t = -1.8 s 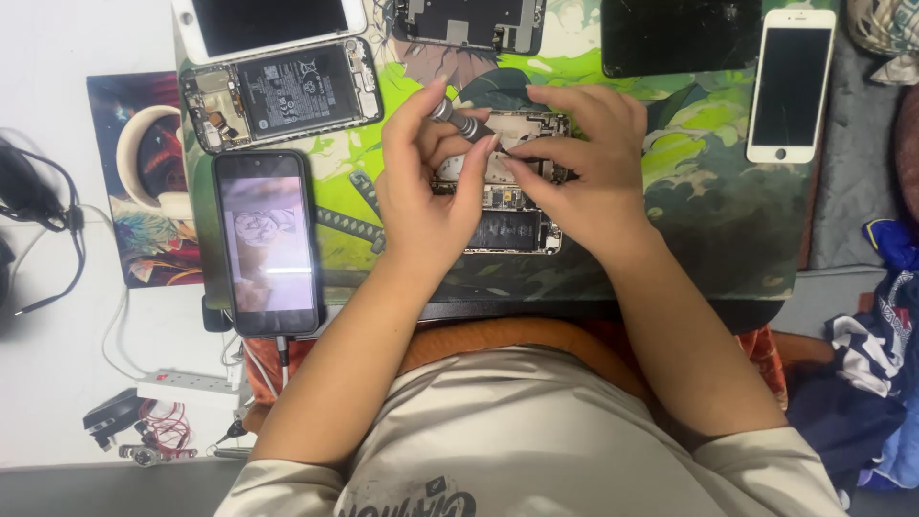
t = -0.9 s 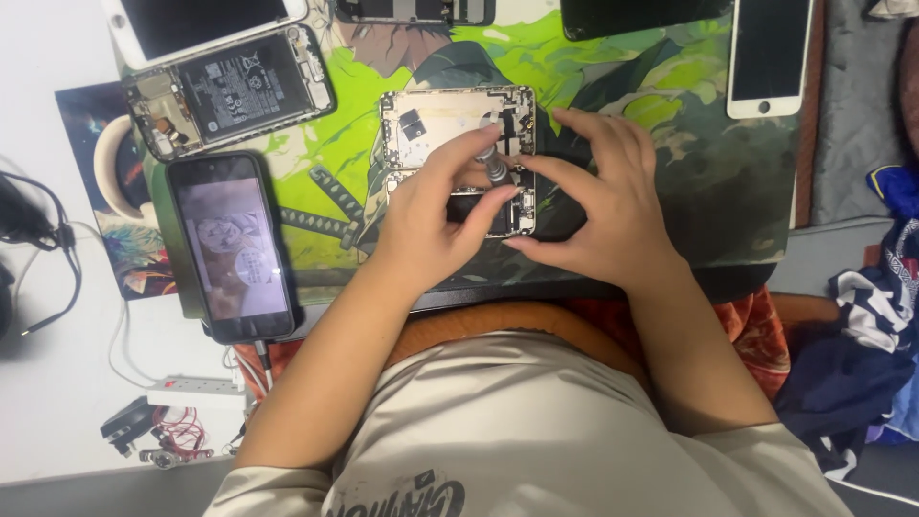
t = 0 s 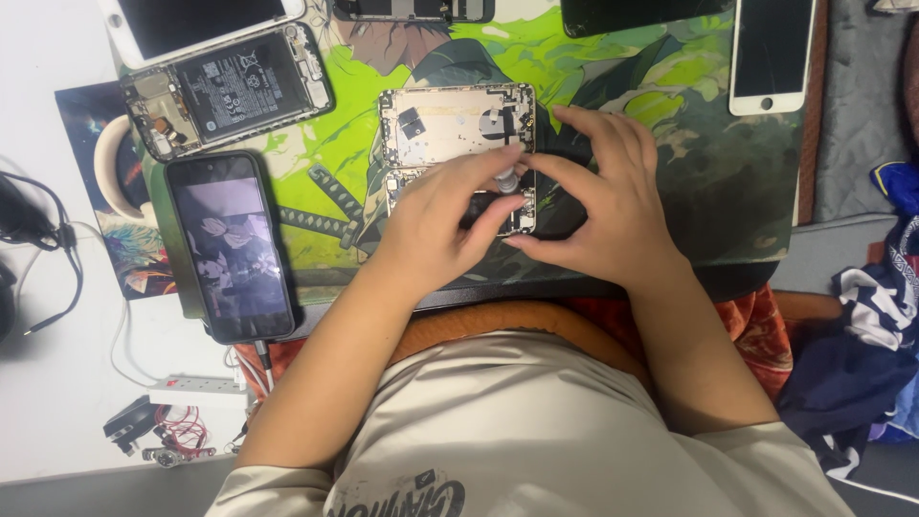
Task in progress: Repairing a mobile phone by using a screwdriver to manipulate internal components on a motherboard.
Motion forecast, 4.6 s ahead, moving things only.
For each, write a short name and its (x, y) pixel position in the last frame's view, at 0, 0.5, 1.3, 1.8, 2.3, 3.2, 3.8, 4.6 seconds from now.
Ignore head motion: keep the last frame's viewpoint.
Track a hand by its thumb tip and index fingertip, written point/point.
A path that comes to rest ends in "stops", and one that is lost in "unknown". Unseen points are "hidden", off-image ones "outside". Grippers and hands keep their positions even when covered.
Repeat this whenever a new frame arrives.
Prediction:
left hand: (519, 204)/(514, 154) (528, 203)/(553, 176) (554, 194)/(557, 178) (519, 198)/(540, 173) (509, 196)/(527, 145) (539, 206)/(557, 178) (539, 197)/(560, 167) (514, 189)/(510, 159)
right hand: (507, 232)/(526, 160) (512, 223)/(524, 163) (519, 223)/(534, 131) (516, 230)/(537, 130) (516, 216)/(537, 130) (527, 209)/(534, 129) (525, 213)/(531, 130) (519, 215)/(535, 128)

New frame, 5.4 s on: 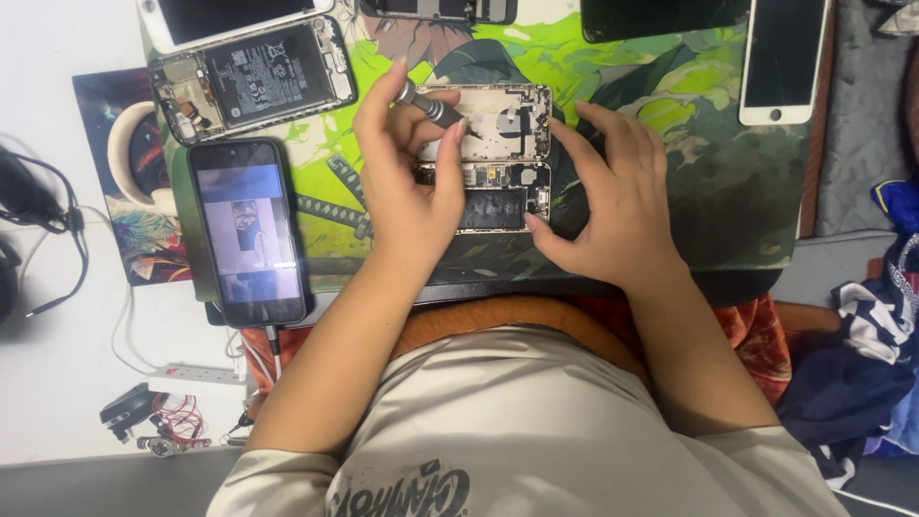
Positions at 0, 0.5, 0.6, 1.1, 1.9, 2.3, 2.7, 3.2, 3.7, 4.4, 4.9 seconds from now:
silver precision screwdriver: (438, 111) (454, 106) (453, 105) (451, 117) (454, 118) (456, 119) (457, 118) (456, 118) (493, 152) (529, 196) (533, 201)
left hand: (451, 129)/(402, 74) (470, 123)/(429, 67) (471, 123)/(430, 66) (468, 131)/(403, 69) (472, 133)/(406, 72) (474, 133)/(408, 72) (474, 134)/(408, 73) (474, 135)/(408, 71) (520, 177)/(475, 110) (536, 218)/(537, 166) (540, 223)/(543, 178)
right hand: (533, 214)/(554, 127) (535, 215)/(556, 128) (534, 214)/(555, 127) (519, 176)/(532, 149) (512, 159)/(517, 160) (514, 157)/(516, 158) (516, 157)/(515, 159) (515, 158)/(517, 160) (553, 195)/(557, 143) (536, 194)/(552, 140) (544, 196)/(553, 143)

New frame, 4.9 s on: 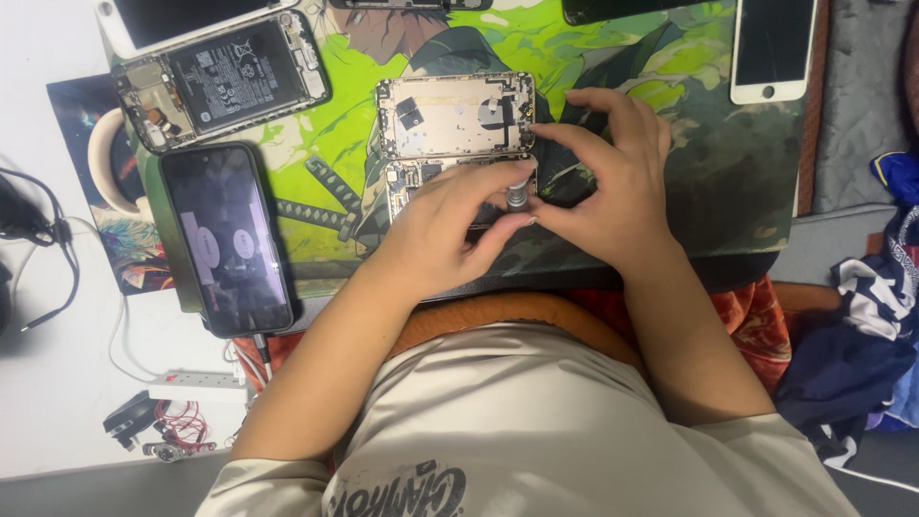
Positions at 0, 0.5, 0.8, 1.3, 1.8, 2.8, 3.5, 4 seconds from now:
silver precision screwdriver: (517, 195) hidden hidden hidden hidden (413, 109) (447, 97) (450, 111)
left hand: (526, 217)/(526, 171) (514, 228)/(552, 209) (529, 228)/(553, 218) (547, 226)/(541, 202) (510, 223)/(544, 213) (429, 122)/(374, 70) (466, 112)/(424, 57) (473, 128)/(404, 72)
right hand: (531, 188)/(536, 132) (536, 180)/(536, 132) (523, 183)/(536, 131) (533, 170)/(537, 131) (519, 190)/(533, 130) (522, 206)/(531, 129) (526, 200)/(534, 130) (505, 150)/(512, 152)

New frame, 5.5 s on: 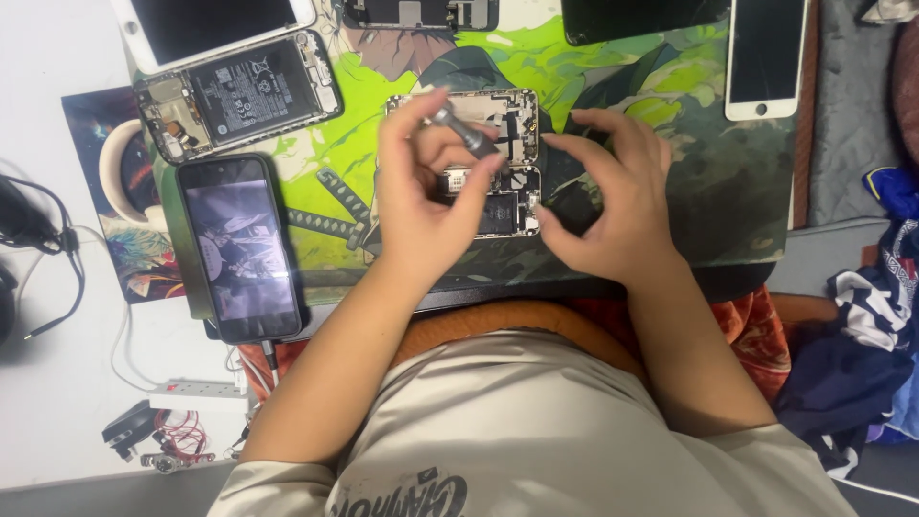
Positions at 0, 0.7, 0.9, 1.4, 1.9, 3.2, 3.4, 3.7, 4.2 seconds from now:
silver precision screwdriver: (474, 139) (513, 160) (515, 161) hidden hidden hidden hidden hidden (463, 145)
left hand: (498, 158)/(449, 99) (530, 186)/(507, 131) (529, 189)/(510, 133) (553, 198)/(570, 179) (542, 198)/(559, 178) (568, 198)/(564, 182) (573, 206)/(580, 183) (540, 193)/(562, 173) (479, 159)/(447, 127)
right hand: (541, 208)/(548, 141) (526, 211)/(547, 144) (525, 211)/(547, 144) (533, 213)/(546, 146) (529, 213)/(546, 143) (537, 211)/(548, 135) (548, 210)/(548, 133) (537, 206)/(546, 131) (520, 218)/(550, 130)

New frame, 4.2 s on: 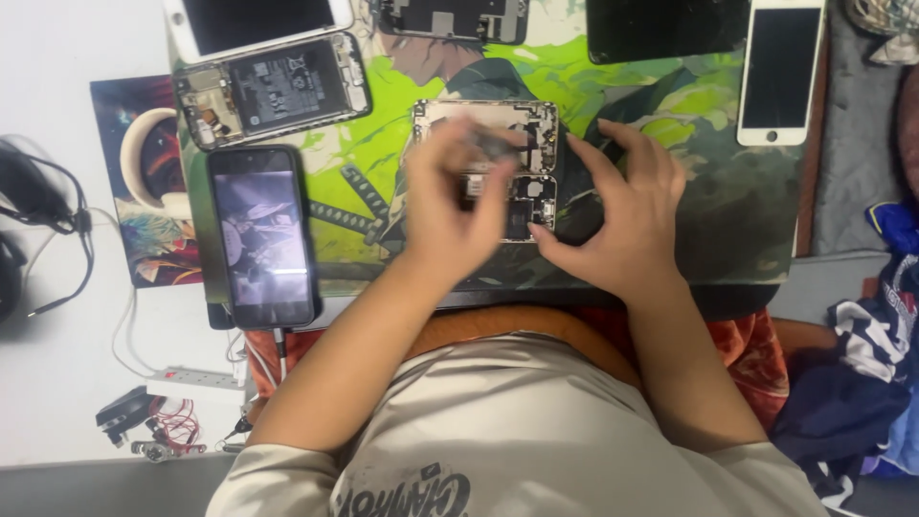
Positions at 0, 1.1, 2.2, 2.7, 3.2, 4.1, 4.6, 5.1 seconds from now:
silver precision screwdriver: (491, 146) (443, 110) (470, 109) (492, 129) (491, 132) (524, 168) (540, 186) (544, 192)
left hand: (504, 161)/(479, 128) (458, 120)/(411, 77) (491, 126)/(449, 82) (509, 138)/(461, 94) (503, 138)/(454, 96) (544, 199)/(518, 137) (551, 212)/(540, 160) (556, 215)/(548, 167)
right hand: (535, 224)/(571, 140) (541, 224)/(574, 143) (541, 221)/(573, 144) (537, 177)/(549, 177) (539, 176)/(544, 174) (539, 244)/(562, 153) (534, 236)/(558, 172) (534, 237)/(559, 174)

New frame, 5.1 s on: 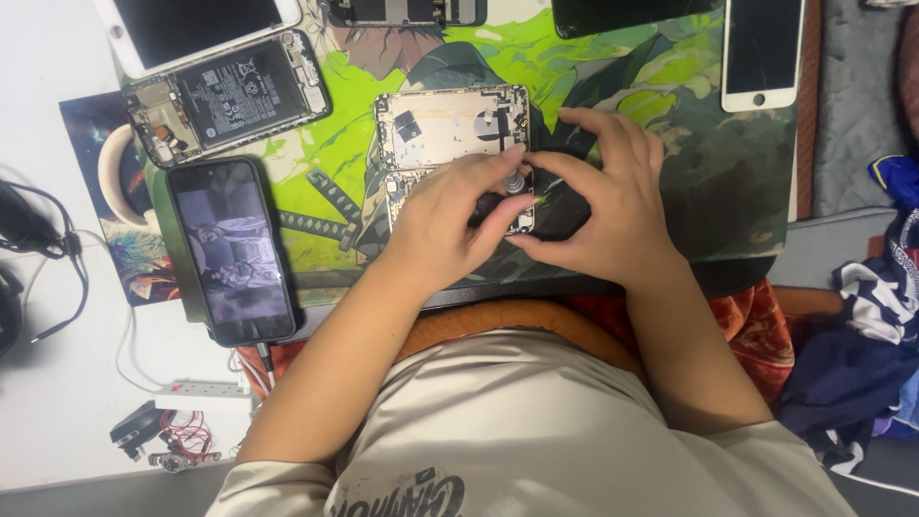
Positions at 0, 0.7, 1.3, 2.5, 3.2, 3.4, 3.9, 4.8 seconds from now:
silver precision screwdriver: (514, 182) hidden hidden hidden (399, 106) (404, 103) (404, 103) (389, 108)
left hand: (530, 205)/(515, 157) (519, 212)/(555, 194) (536, 202)/(555, 185) (532, 217)/(545, 201) (422, 119)/(363, 76) (425, 116)/(371, 72) (422, 115)/(368, 71) (400, 117)/(331, 80)
right hand: (512, 228)/(532, 161) (520, 221)/(529, 164) (523, 223)/(536, 136) (526, 229)/(538, 134) (509, 238)/(535, 133) (509, 238)/(535, 133) (508, 239)/(534, 133) (459, 150)/(473, 136)

